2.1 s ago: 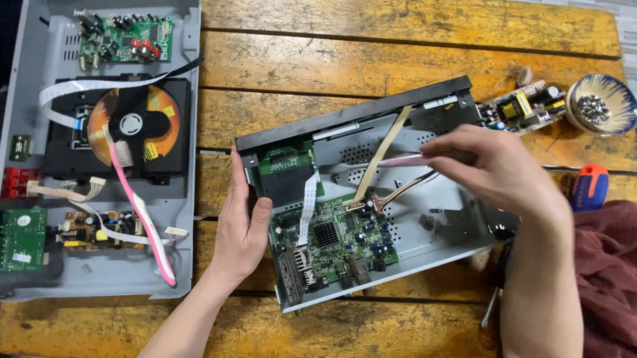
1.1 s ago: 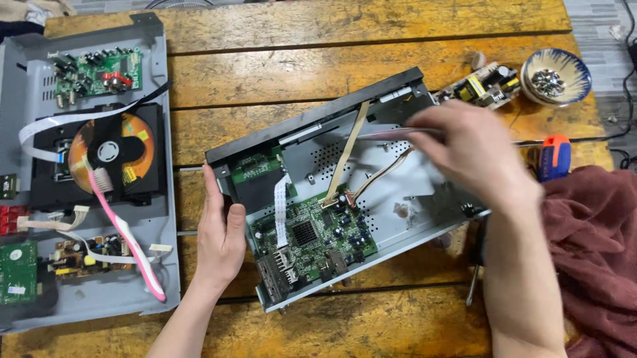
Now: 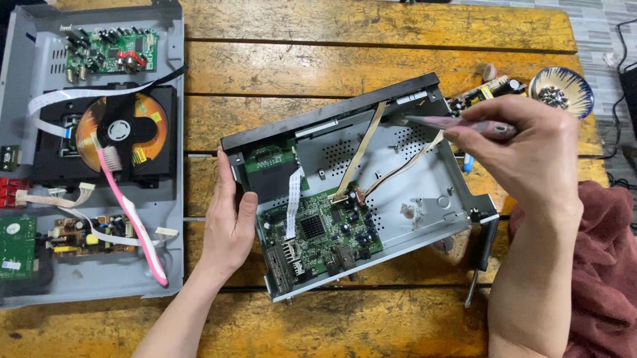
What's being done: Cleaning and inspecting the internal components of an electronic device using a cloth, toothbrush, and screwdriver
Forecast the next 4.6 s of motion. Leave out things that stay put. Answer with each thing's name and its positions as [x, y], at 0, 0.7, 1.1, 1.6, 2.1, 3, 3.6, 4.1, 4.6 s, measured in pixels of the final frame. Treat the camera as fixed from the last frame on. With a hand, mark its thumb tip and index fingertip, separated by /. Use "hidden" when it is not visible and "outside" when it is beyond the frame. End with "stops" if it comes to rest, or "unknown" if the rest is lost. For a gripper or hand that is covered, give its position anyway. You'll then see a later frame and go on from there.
pale pink and grey toothbrush: [458, 124] [520, 178] [529, 178] [490, 138] [452, 129] [427, 96] [456, 83] hidden hidden
open grey metal set-top box with black front panel: [353, 189] [348, 189] [346, 191] [342, 192] [337, 188] [342, 193] [344, 192] [345, 192] [339, 192]
left hand: [251, 195]/[220, 154] [248, 195]/[219, 153] [250, 195]/[218, 153] [250, 195]/[218, 152] [250, 194]/[219, 153] [291, 222]/[220, 154] [291, 224]/[220, 157] [293, 225]/[220, 160] [286, 217]/[216, 158]
right hand: [448, 126]/[461, 120] [532, 176]/[526, 165] [543, 181]/[548, 167] [482, 130]/[489, 133] [438, 115]/[444, 115] [420, 92]/[424, 90] [446, 79]/[450, 69] unknown

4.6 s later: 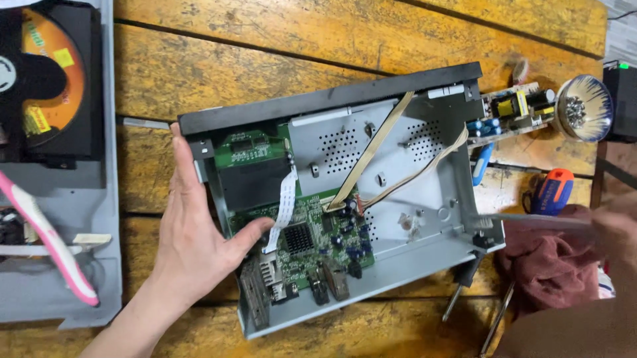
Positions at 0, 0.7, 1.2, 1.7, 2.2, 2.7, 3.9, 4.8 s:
pale pink and grey toothbrush: hidden [568, 308] outside outside outside [573, 334] [423, 286] [414, 231]
open grey metal set-top box with black front panel: [343, 199] [377, 220] [366, 221] [379, 255] [383, 262] [352, 227] [359, 223] [360, 225]
left hand: [270, 221]/[175, 140] [340, 318]/[320, 271] [416, 285]/[426, 276] [423, 323]/[401, 325] [364, 340]/[353, 278] [169, 171]/[164, 116] [176, 190]/[181, 122] [180, 189]/[182, 123]

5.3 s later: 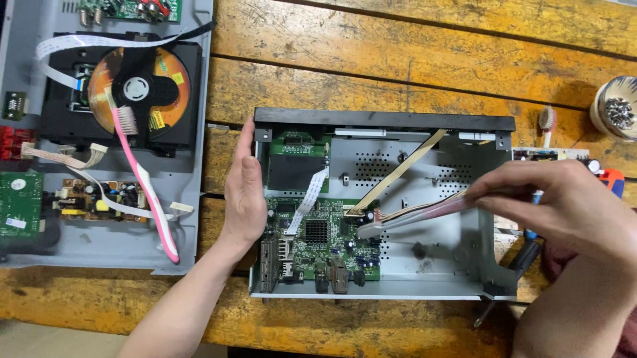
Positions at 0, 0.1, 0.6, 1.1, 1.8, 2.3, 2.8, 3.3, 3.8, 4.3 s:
pale pink and grey toothbrush: [440, 209] [450, 208] [464, 207] [476, 206] [415, 207] [383, 232] [369, 241] [378, 242] [389, 245] [425, 259]
right hand: [486, 204]/[473, 198] [497, 205]/[485, 199] [513, 210]/[493, 192] [529, 204]/[506, 186] [451, 213]/[433, 198] [422, 237]/[399, 219] [405, 233]/[387, 226] [418, 239]/[398, 227] [430, 245]/[411, 238] [483, 255]/[451, 237]

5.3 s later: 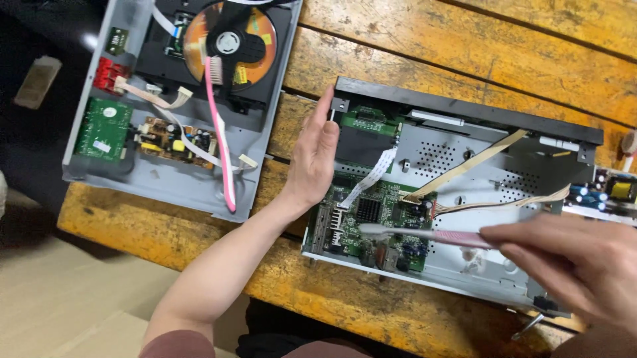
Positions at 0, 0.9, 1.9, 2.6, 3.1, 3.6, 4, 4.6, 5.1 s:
pale pink and grey toothbrush: [450, 238] [429, 208] [446, 205] [448, 206] [463, 209] [472, 209] [472, 204] [446, 199] [481, 191]
left hand: [329, 126]/[330, 86] [329, 123]/[328, 84] [354, 137]/[329, 83] [368, 164]/[337, 81] [373, 160]/[337, 81] [363, 159]/[336, 83] [359, 158]/[336, 83] [358, 159]/[337, 84] [368, 164]/[335, 81]
right hand: [503, 252]/[480, 230] [475, 212]/[458, 197] [494, 211]/[476, 196] [495, 214]/[470, 193] [511, 220]/[482, 196] [521, 217]/[491, 195] [522, 219]/[498, 194] [497, 218]/[478, 189] [524, 213]/[506, 183]

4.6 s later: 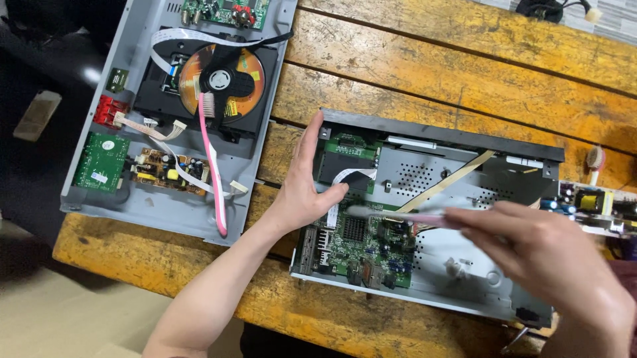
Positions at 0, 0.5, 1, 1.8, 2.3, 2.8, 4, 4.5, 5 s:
pale pink and grey toothbrush: [426, 219] [458, 210] [512, 167] [504, 174] [443, 224] [442, 225] [517, 221] [511, 228] [571, 189]
left hand: [343, 184]/[321, 117] [352, 188]/[319, 114] [357, 193]/[319, 114] [355, 191]/[322, 114] [346, 186]/[320, 114] stops
right hand: [473, 235]/[454, 209] [497, 229]/[480, 202] [562, 190]/[557, 163] [546, 195]/[540, 169] [481, 235]/[464, 210] [482, 246]/[467, 219] [564, 236]/[544, 217] [565, 238]/[542, 215] [608, 214]/[600, 190]

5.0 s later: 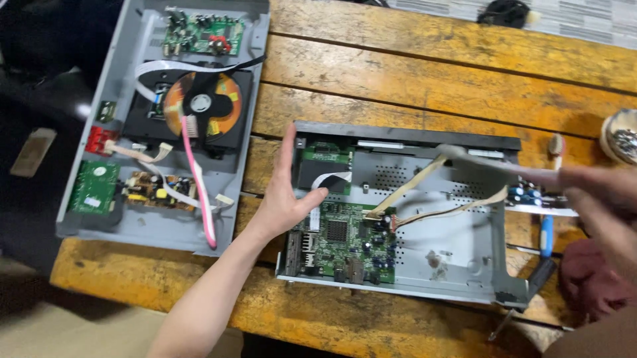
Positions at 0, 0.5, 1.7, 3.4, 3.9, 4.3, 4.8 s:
pale pink and grey toothbrush: [527, 173] [415, 229] [379, 230] hidden hidden hidden [605, 241]
open grey metal set-top box with black front panel: [400, 213] [401, 216] [369, 181] [306, 157] [321, 152] [360, 164] [368, 196]
left hand: [324, 187]/[292, 125] [326, 187]/[292, 127] [262, 148]/[286, 121] [256, 139]/[282, 118] [262, 142]/[286, 122] [267, 142]/[291, 128] [261, 149]/[276, 134]
right hand: [561, 192]/[552, 171] [449, 234]/[433, 216] [414, 252]/[391, 212] unknown

